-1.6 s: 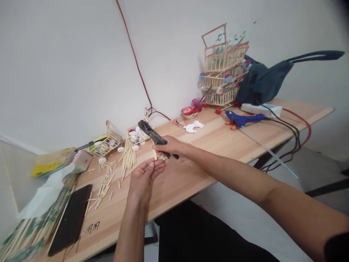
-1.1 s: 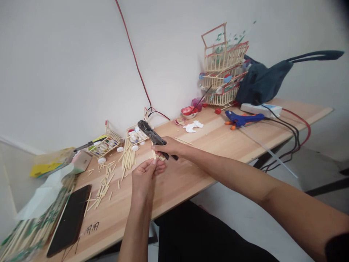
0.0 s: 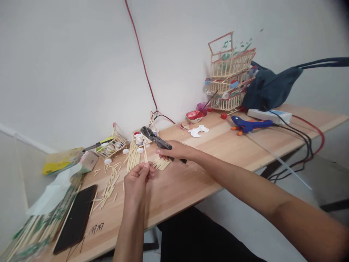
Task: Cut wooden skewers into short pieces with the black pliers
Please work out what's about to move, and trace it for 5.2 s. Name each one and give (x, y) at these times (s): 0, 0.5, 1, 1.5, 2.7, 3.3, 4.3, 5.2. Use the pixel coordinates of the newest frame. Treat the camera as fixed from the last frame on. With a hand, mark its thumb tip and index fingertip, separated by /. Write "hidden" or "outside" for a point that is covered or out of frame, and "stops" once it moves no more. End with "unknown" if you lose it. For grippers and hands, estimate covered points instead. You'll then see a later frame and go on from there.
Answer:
black pliers: (159, 142) (156, 156) (153, 156) (153, 157) (151, 167) (146, 176) (132, 191) (140, 159)
short wooden sticks held together: (146, 155) (134, 153) (139, 157) (139, 158) (139, 170) (134, 180) (120, 196) (102, 206)
left hand: (152, 164)/(153, 165) (138, 164)/(139, 165) (144, 165)/(144, 169) (144, 165)/(144, 168) (138, 178)/(142, 182) (134, 189)/(137, 190) (120, 206)/(124, 206) (105, 206)/(109, 205)
right hand: (156, 153)/(160, 155) (153, 164)/(159, 170) (153, 166)/(162, 170) (153, 167)/(161, 169) (150, 177)/(166, 175) (144, 186)/(158, 179) (129, 205)/(149, 188) (137, 167)/(152, 172)

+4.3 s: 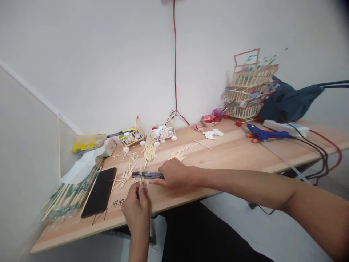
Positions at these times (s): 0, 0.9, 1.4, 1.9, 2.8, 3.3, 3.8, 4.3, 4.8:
black pliers: (152, 175) (162, 148) (184, 137) (183, 137) (178, 140) (176, 141) (179, 139) (179, 138) (175, 144)
short wooden sticks held together: (141, 178) (126, 183) hidden hidden hidden hidden hidden hidden hidden
green-printed clear skewer wrapper: hidden hidden hidden hidden (145, 170) (154, 166) (129, 172) (59, 164) hidden
left hand: (141, 186)/(144, 187) (130, 183)/(131, 183) (99, 169)/(95, 169) (105, 161)/(103, 164) (178, 156)/(176, 163) (159, 162)/(158, 163) (140, 166)/(141, 164) (58, 167)/(58, 167) (172, 158)/(166, 154)
right hand: (150, 185)/(165, 177) (161, 154)/(171, 162) (182, 136)/(182, 148) (182, 138)/(182, 149) (173, 152)/(178, 153) (173, 151)/(179, 154) (174, 148)/(179, 152) (174, 148)/(178, 152) (172, 152)/(177, 155)

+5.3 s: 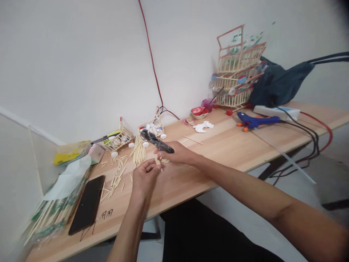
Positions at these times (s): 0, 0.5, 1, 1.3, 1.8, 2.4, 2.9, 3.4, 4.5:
black pliers: (159, 143) (159, 142) (156, 149) (155, 151) (155, 152) (156, 152) (156, 151) (161, 139) (191, 114)
short wooden sticks held together: (159, 164) (160, 168) (159, 168) (158, 165) (159, 166) (157, 169) (156, 170) (118, 176) hidden
left hand: (163, 165)/(159, 161) (163, 170)/(163, 170) (163, 170)/(161, 171) (162, 168)/(160, 167) (162, 168)/(160, 169) (161, 170)/(159, 170) (159, 172)/(158, 173) (122, 175)/(122, 176) (155, 154)/(158, 155)
right hand: (159, 154)/(156, 153) (160, 154)/(156, 153) (159, 158)/(157, 158) (159, 160)/(159, 161) (160, 161)/(160, 163) (159, 160)/(158, 162) (160, 160)/(158, 161) (161, 150)/(160, 150) (181, 118)/(182, 120)

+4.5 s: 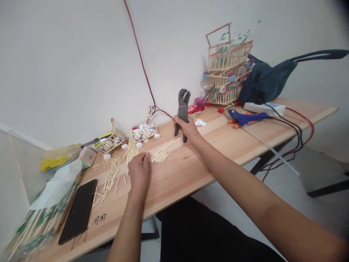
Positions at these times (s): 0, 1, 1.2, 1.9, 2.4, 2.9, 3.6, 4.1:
black pliers: (183, 113) (168, 126) (178, 126) (179, 134) (179, 124) (156, 143) (166, 129) (164, 134)
left hand: (148, 155)/(151, 156) (147, 154)/(144, 153) (145, 155)/(143, 154) (144, 156)/(142, 156) (144, 156)/(142, 156) (144, 157)/(142, 156) (140, 157)/(141, 157) (149, 151)/(150, 153)
right hand: (173, 118)/(173, 120) (171, 136)/(174, 137) (181, 134)/(187, 134) (191, 143)/(189, 138) (185, 132)/(183, 131) (166, 143)/(163, 144) (177, 135)/(176, 134) (175, 140)/(172, 139)

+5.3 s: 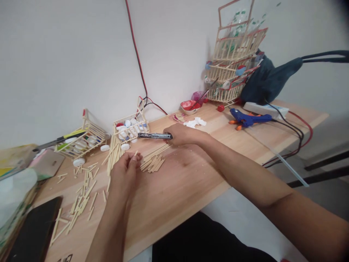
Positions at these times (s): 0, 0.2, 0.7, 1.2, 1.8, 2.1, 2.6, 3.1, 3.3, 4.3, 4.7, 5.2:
black pliers: (157, 136) (157, 136) (157, 130) (159, 125) (159, 117) (153, 122) (148, 129) (147, 141) (141, 149) (138, 147) (140, 139) (140, 140)
short wooden sticks held together: (136, 154) (137, 153) hidden hidden (142, 148) (148, 154) (117, 158) (125, 156) (128, 158) (141, 165) (121, 171) (123, 174)
wooden skewer: hidden (156, 151) (153, 147) (152, 145) (142, 138) (148, 145) (136, 150) (131, 151) (132, 152) (135, 158) (122, 163) (123, 163)
left hand: (138, 155)/(139, 158) (139, 155)/(141, 157) (142, 153)/(144, 153) (141, 151)/(143, 155) (148, 154)/(141, 153) (154, 159)/(149, 159) (122, 158)/(122, 157) (129, 159)/(129, 154) unknown
right hand: (170, 142)/(166, 142) (169, 141)/(166, 142) (167, 137)/(165, 136) (169, 135)/(166, 134) (152, 128)/(151, 129) (147, 137)/(150, 138) (151, 143)/(149, 144) (140, 157)/(144, 157) (137, 167)/(140, 167) (140, 159)/(143, 159) (142, 150)/(140, 150) (143, 151)/(140, 150)

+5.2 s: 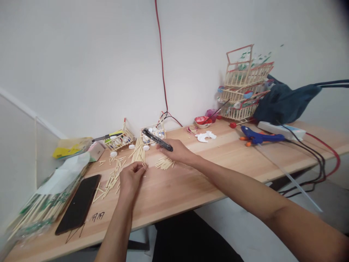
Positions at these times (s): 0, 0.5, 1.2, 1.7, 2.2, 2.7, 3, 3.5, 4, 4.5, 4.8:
black pliers: (159, 141) (156, 145) (155, 149) (158, 143) (164, 140) (164, 140) (164, 141) (162, 143) (162, 146) (158, 163) (158, 164)
short wooden sticks held together: (144, 165) (152, 163) (161, 162) (161, 161) (163, 158) (163, 159) (163, 160) (161, 160) (150, 164) (135, 162) (141, 165)
wooden skewer: (145, 157) (149, 158) hidden hidden (161, 150) (161, 150) (161, 151) (159, 152) (150, 155) (135, 153) (142, 156)
left hand: (148, 166)/(147, 166) (157, 165)/(155, 164) (168, 164)/(163, 162) (166, 162)/(157, 159) (166, 163)/(164, 162) (165, 165)/(164, 162) (166, 164)/(165, 163) (165, 164)/(164, 165) (155, 169)/(154, 171) (139, 169)/(138, 172) (145, 172)/(145, 178)
right hand: (161, 149)/(158, 149) (157, 154)/(156, 154) (159, 157)/(162, 157) (159, 156)/(162, 154) (160, 152)/(163, 153) (160, 152)/(163, 153) (160, 152)/(163, 153) (159, 155)/(162, 156) (157, 158)/(162, 160) (151, 169)/(161, 178) (153, 171)/(164, 177)

